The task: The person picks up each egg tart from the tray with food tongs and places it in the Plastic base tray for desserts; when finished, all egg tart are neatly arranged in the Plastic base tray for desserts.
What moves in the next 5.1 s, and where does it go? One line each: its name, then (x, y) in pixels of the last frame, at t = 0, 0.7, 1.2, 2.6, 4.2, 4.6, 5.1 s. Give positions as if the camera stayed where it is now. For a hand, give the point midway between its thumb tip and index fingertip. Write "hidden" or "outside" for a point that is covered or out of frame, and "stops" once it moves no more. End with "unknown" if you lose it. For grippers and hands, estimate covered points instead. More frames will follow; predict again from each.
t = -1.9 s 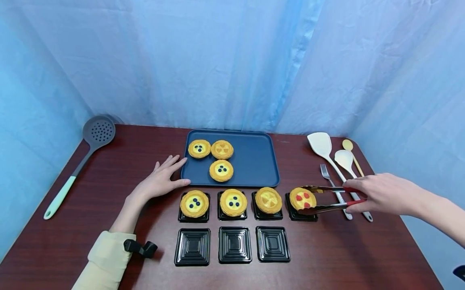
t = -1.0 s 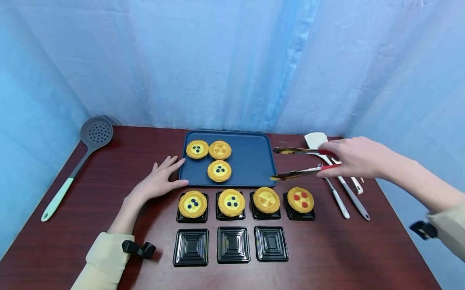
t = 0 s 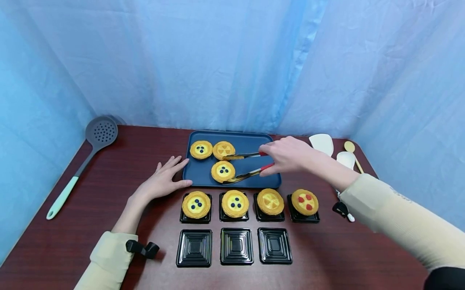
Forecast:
metal food tongs with red handles: (252, 164) (249, 165) (249, 165) (250, 161) (225, 225) stops
egg tart with three blueberries: (223, 172) (223, 172) (223, 171) (222, 168) (194, 242) stops
right hand: (264, 165) (261, 167) (261, 167) (263, 164) (242, 221) stops

